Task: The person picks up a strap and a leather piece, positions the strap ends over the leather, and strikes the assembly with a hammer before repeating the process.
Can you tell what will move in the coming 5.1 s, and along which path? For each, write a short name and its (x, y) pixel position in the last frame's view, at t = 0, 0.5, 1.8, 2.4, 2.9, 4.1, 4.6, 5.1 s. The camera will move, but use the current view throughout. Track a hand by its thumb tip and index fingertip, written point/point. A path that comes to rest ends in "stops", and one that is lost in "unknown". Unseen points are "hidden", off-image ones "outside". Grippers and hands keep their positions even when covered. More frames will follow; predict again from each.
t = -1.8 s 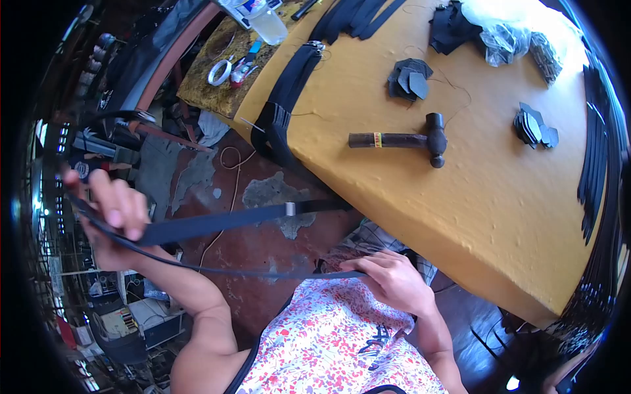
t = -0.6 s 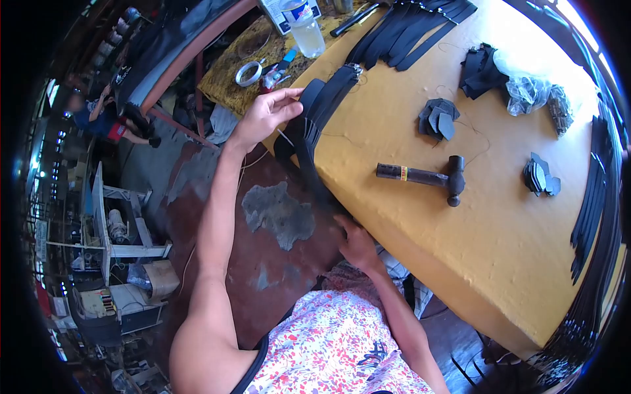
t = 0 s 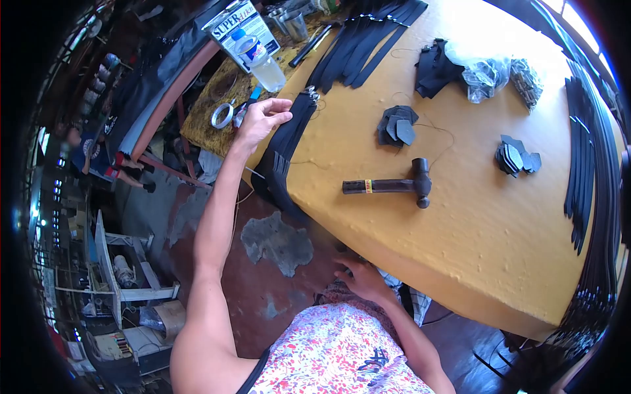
black pentagonal leather piece: (404, 131) (404, 131) (439, 217) (440, 239) (438, 234) (425, 229) (429, 230) (436, 232)
long black elastic strap: hidden hidden hidden hidden hidden (367, 45) (429, 66) (605, 231)
left hand: (291, 116)/(290, 103) (379, 124)/(381, 111) (421, 212)/(433, 188) (405, 187)/(409, 167) (425, 230)/(428, 224) (365, 67)/(358, 60) unknown
right hand: (337, 274)/(336, 258) (430, 279)/(431, 258) (455, 224)/(462, 210) (446, 246)/(455, 240) (448, 241)/(467, 223) (443, 241)/(451, 231) unknown

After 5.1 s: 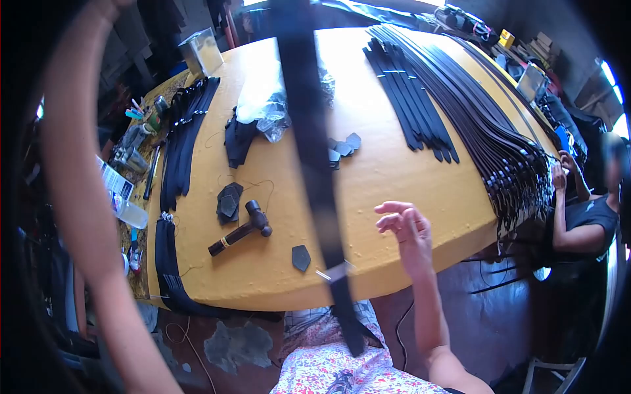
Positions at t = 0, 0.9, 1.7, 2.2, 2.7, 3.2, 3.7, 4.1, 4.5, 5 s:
long black elastic strap: (315, 167) (394, 209) (393, 221) (392, 230) (320, 239) stops
long black elastic strap: hidden (394, 99) (346, 162) (236, 311) (276, 277) (287, 276) stops
left hand: outside (415, 141)/(415, 143) unknown
right hand: (421, 208)/(391, 204) (390, 216)/(385, 214) unknown

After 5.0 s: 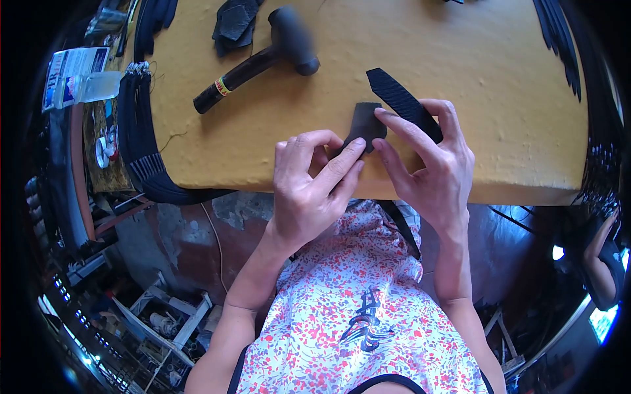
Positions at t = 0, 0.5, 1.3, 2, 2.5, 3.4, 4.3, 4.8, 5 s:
long black elastic strap: (408, 106) (424, 110) (400, 163) (397, 173) stops
right hand: (381, 147)/(384, 116) (401, 117)/(414, 84) (387, 164)/(391, 142) (381, 167)/(382, 145) stops

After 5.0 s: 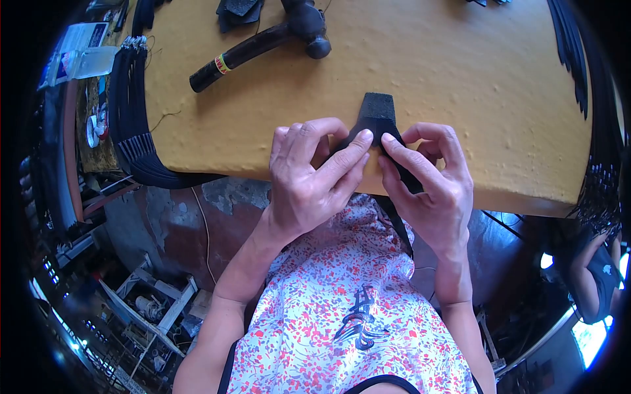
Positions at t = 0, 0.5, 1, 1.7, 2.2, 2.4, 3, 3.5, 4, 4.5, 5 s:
long black elastic strap: (406, 172) (405, 175) (407, 174) (407, 173) (405, 176) (404, 176) (405, 161) (405, 162) (403, 156) stops
long black elastic strap: (343, 146) (343, 146) (344, 146) (344, 145) (344, 143) (345, 144) (361, 125) (350, 138) (330, 170) stops
right hand: (389, 163)/(387, 139) (388, 162)/(386, 138) (391, 161)/(386, 136) (390, 163)/(388, 138) (388, 169)/(388, 140) (389, 169)/(386, 141) (386, 172)/(384, 142) (380, 171)/(383, 138) (371, 162)/(377, 128) (375, 157)/(378, 130) (376, 156)/(381, 128)

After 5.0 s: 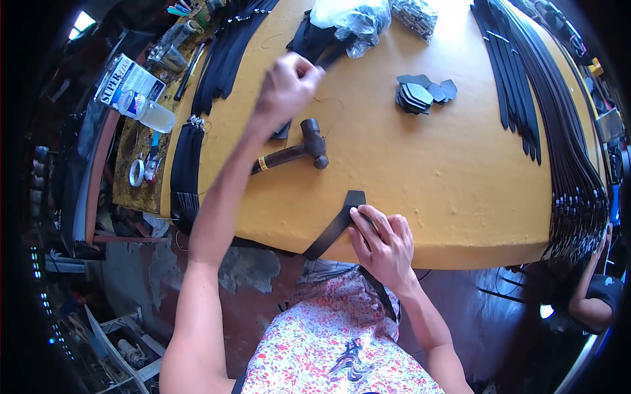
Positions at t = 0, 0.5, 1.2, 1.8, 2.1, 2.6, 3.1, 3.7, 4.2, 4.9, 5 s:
short black strap with metal clip: (332, 53) (361, 147) (360, 158) (360, 158) (358, 157) (358, 157) (358, 157) (357, 153) (358, 151) (360, 155) (361, 156)
left hand: (323, 72)/(311, 74) (360, 158)/(352, 137) (356, 173)/(350, 168) (353, 179)/(348, 173) (353, 180)/(348, 173) (352, 179)/(347, 172) (353, 180)/(346, 169) (353, 185)/(356, 180) (350, 205)/(356, 196) (421, 91)/(412, 76) (420, 97)/(412, 80)

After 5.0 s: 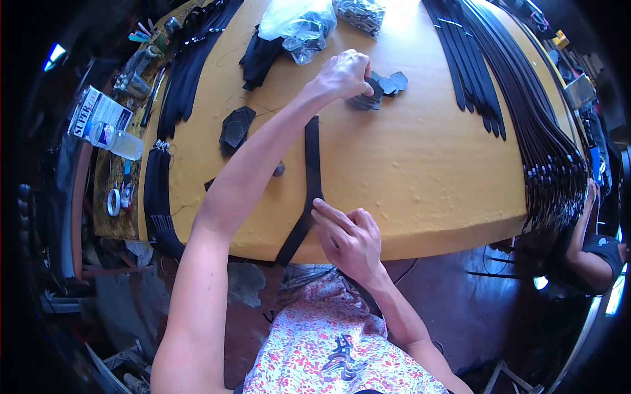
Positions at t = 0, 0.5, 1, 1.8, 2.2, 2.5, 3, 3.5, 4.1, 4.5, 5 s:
black pentagonal leather piece: (371, 90) (343, 87) (277, 173) (313, 204) stops
left hand: (369, 93)/(360, 77) (351, 109)/(346, 90) (279, 178)/(271, 153) (313, 210)/(311, 187) (312, 212)/(311, 189) (311, 212)/(313, 190) (313, 212)/(315, 192) (314, 209)/(316, 192) (316, 210)/(317, 191) (306, 204)/(310, 189) (310, 202)/(306, 193)
right hand: (324, 229)/(317, 214) (320, 229)/(317, 213) (324, 227)/(315, 211) (330, 221)/(329, 181) stops

